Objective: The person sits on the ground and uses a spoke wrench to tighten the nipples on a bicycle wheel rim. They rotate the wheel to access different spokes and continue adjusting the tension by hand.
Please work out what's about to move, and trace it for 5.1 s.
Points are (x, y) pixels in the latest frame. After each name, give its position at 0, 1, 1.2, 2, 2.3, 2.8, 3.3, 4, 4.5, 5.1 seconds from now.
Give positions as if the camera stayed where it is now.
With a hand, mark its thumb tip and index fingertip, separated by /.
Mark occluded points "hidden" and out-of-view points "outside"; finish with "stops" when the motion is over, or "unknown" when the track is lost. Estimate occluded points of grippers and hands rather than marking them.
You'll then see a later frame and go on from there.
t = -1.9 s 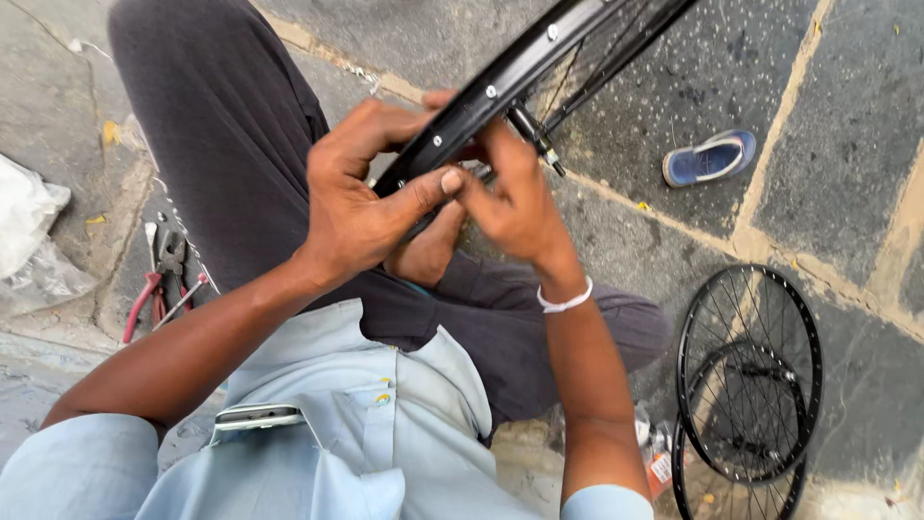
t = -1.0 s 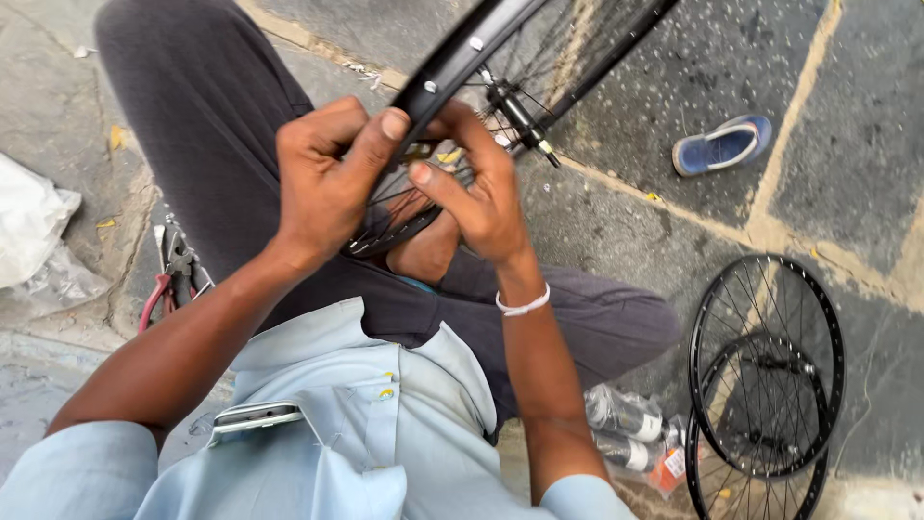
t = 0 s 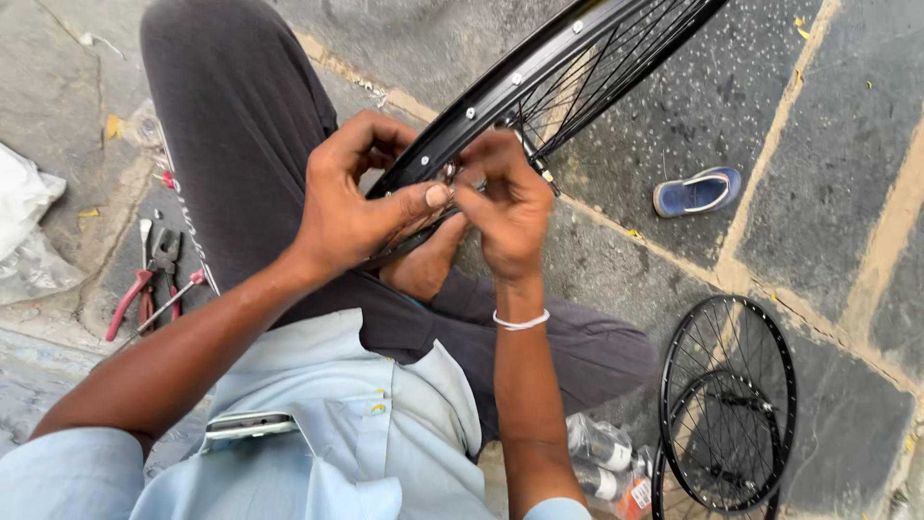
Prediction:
black spoked bicycle wheel: (520, 130) (515, 133) (521, 130) (540, 136) (549, 143) (539, 146) (527, 143) (529, 145) (534, 145) (523, 142)
small metal spoke wrench: (449, 175) (458, 189) (467, 184) (443, 164) hidden hidden hidden (464, 188) (472, 189) (486, 154)
left hand: (443, 191)/(423, 140) (444, 194)/(447, 132) (452, 194)/(447, 128) (443, 177)/(429, 117) (452, 186)/(450, 124) (450, 183)/(446, 124) (446, 184)/(438, 119) (452, 191)/(452, 130) (459, 191)/(455, 126) (461, 98)/(421, 132)
right hand: (448, 184)/(461, 149) (441, 179)/(474, 147) (445, 175)/(478, 149) (449, 168)/(455, 136) (439, 170)/(474, 134) (439, 173)/(475, 139) (440, 172)/(467, 150) (430, 166)/(473, 146) (427, 163)/(474, 141) (461, 172)/(499, 155)

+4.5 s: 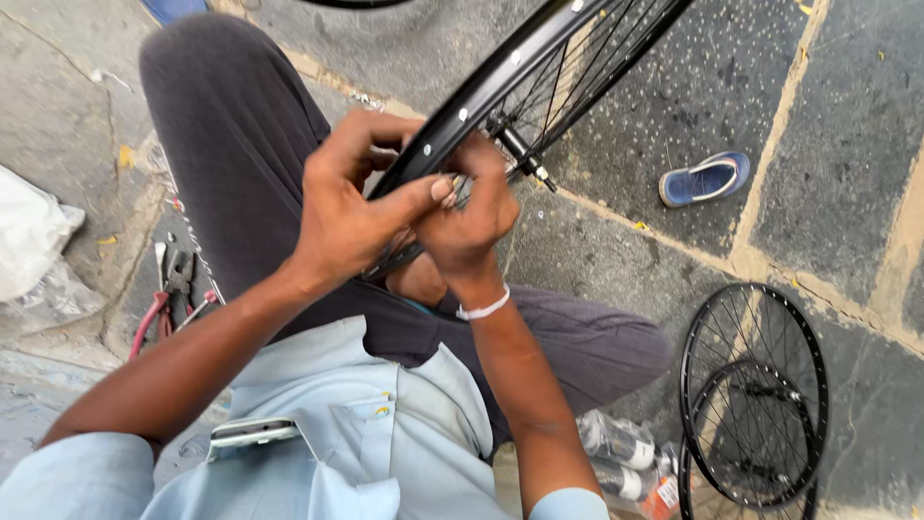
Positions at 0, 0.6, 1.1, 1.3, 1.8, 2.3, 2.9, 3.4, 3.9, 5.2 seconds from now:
black spoked bicycle wheel: (511, 140) (501, 139) (509, 135) (505, 137) (502, 140) (499, 145) (502, 142) (489, 148) (499, 144) (542, 146)
small metal spoke wrench: (458, 189) (469, 155) (428, 178) (441, 194) (450, 192) hidden hidden hidden hidden (437, 168)
left hand: (442, 191)/(433, 129) (435, 101)/(402, 138) (404, 161)/(396, 156) (422, 204)/(404, 152) (428, 210)/(413, 160) (424, 206)/(420, 162) (432, 200)/(424, 160) (437, 195)/(428, 131) (423, 190)/(396, 149) (433, 196)/(417, 136)
right hand: (412, 168)/(455, 143) (445, 174)/(481, 155) (417, 194)/(433, 154) (425, 206)/(434, 156) (426, 194)/(443, 151) (415, 195)/(444, 173) (428, 188)/(448, 175) (438, 202)/(452, 185) (434, 190)/(426, 143) (407, 164)/(445, 132)

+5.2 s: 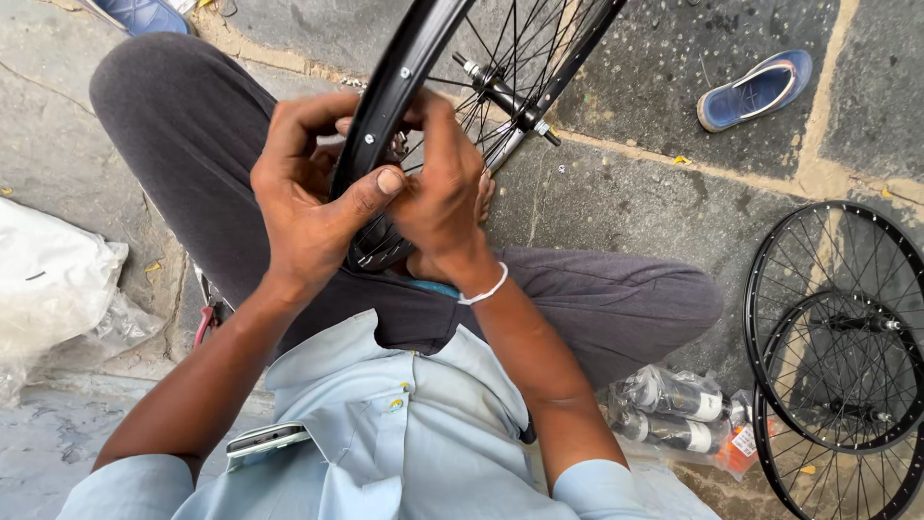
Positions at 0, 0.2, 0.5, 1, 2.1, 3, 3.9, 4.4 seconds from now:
black spoked bicycle wheel: (505, 97) (492, 100) (481, 99) (464, 101) (463, 102) (438, 90) (475, 85) (483, 94)
small metal spoke wrench: (400, 144) (408, 150) hidden hidden hidden (460, 102) (401, 122) (399, 123)
left hand: (393, 178)/(365, 114) (395, 183)/(374, 116) (401, 181)/(381, 119) (398, 183)/(379, 114) (406, 173)/(376, 113) (401, 108)/(373, 56) (393, 167)/(360, 115) (389, 163)/(360, 123)
right hand: (365, 147)/(401, 103) (386, 147)/(414, 108) (386, 155)/(424, 118) (384, 165)/(411, 130) (371, 169)/(402, 128) (449, 127)/(474, 94) (401, 143)/(405, 105) (403, 139)/(397, 103)

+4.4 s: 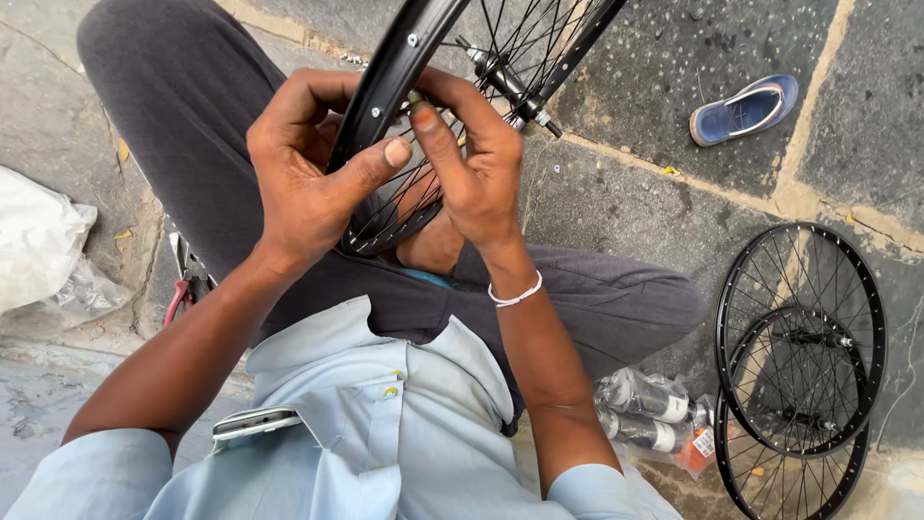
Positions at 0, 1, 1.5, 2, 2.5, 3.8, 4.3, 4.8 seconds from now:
black spoked bicycle wheel: (507, 84) (503, 85) (493, 73) (494, 84) (477, 75) (471, 73) (469, 100) (523, 87)
small metal spoke wrench: (414, 104) (442, 109) (441, 105) (438, 120) (439, 117) hidden hidden (409, 118)
left hand: (403, 146)/(374, 100) (422, 158)/(408, 102) (423, 151)/(397, 114) (422, 153)/(383, 98) (428, 149)/(393, 107) (441, 174)/(405, 120) (445, 164)/(422, 76) (412, 151)/(373, 76)
right hand: (418, 121)/(414, 83) (417, 129)/(451, 102) (415, 111)/(435, 75) (431, 137)/(422, 92) (438, 141)/(418, 79) (472, 144)/(450, 82) (444, 150)/(466, 126) (417, 133)/(422, 88)

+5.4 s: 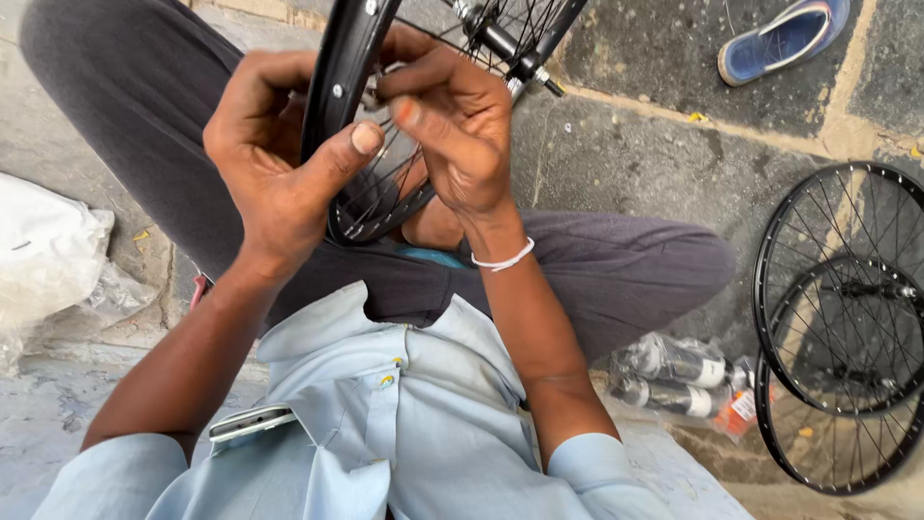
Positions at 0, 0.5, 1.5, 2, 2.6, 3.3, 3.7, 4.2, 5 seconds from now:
black spoked bicycle wheel: (500, 42) (479, 90) (447, 54) (448, 54) (493, 51) (465, 60) (431, 57) (473, 40) (472, 44)
small metal spoke wrench: (375, 98) (382, 79) (450, 116) (445, 117) (437, 118) (441, 130) (453, 68) (403, 99) (421, 119)
left hand: (371, 123)/(331, 62) (372, 123)/(336, 67) (406, 130)/(378, 53) (396, 142)/(368, 65) (410, 130)/(374, 74) (415, 151)/(377, 79) (390, 68)/(363, 7) (388, 143)/(358, 88) (403, 159)/(380, 90)
right hand: (384, 102)/(384, 59) (352, 95)/(367, 74) (386, 88)/(443, 57) (388, 128)/(411, 95) (395, 96)/(431, 62) (384, 114)/(427, 79) (436, 95)/(468, 62) (396, 120)/(409, 77) (398, 125)/(427, 90)

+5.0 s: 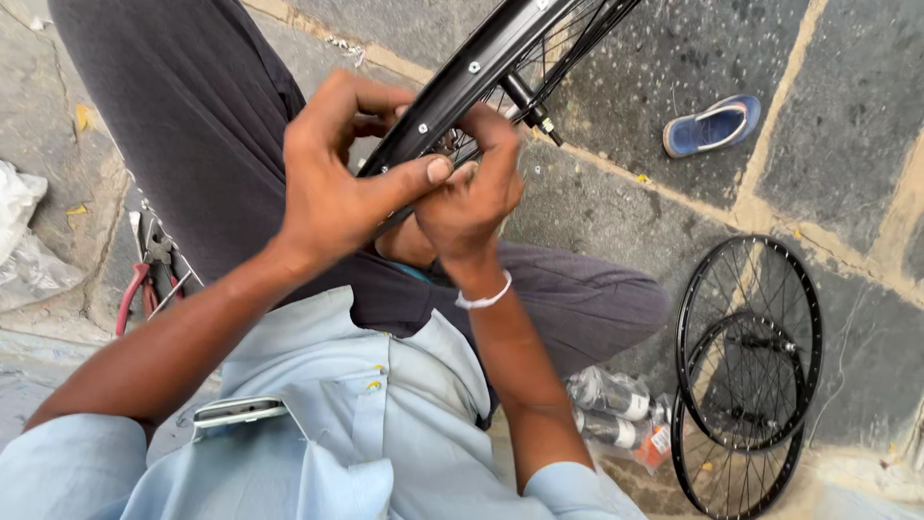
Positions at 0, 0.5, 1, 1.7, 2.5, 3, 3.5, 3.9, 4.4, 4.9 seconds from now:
black spoked bicycle wheel: (517, 90) (501, 97) (498, 98) (488, 100) (498, 98) (506, 89) (512, 97) (513, 103) (525, 97) (525, 101)
small metal spoke wrench: (450, 143) (458, 163) (459, 160) (459, 155) (434, 133) hidden hidden hidden (440, 116) hidden
left hand: (439, 176)/(426, 112) (431, 171)/(429, 116) (439, 174)/(415, 135) (438, 171)/(414, 110) (426, 165)/(407, 105) (444, 122)/(424, 57) (422, 151)/(395, 109) (434, 161)/(420, 113) (435, 147)/(406, 123) (448, 159)/(427, 112)
right hand: (429, 144)/(460, 119) (435, 150)/(457, 128) (434, 154)/(451, 93) (428, 150)/(462, 117) (446, 151)/(438, 101) (440, 133)/(448, 112) (418, 148)/(409, 76) (423, 144)/(464, 100) (428, 125)/(450, 88) (441, 140)/(455, 90)

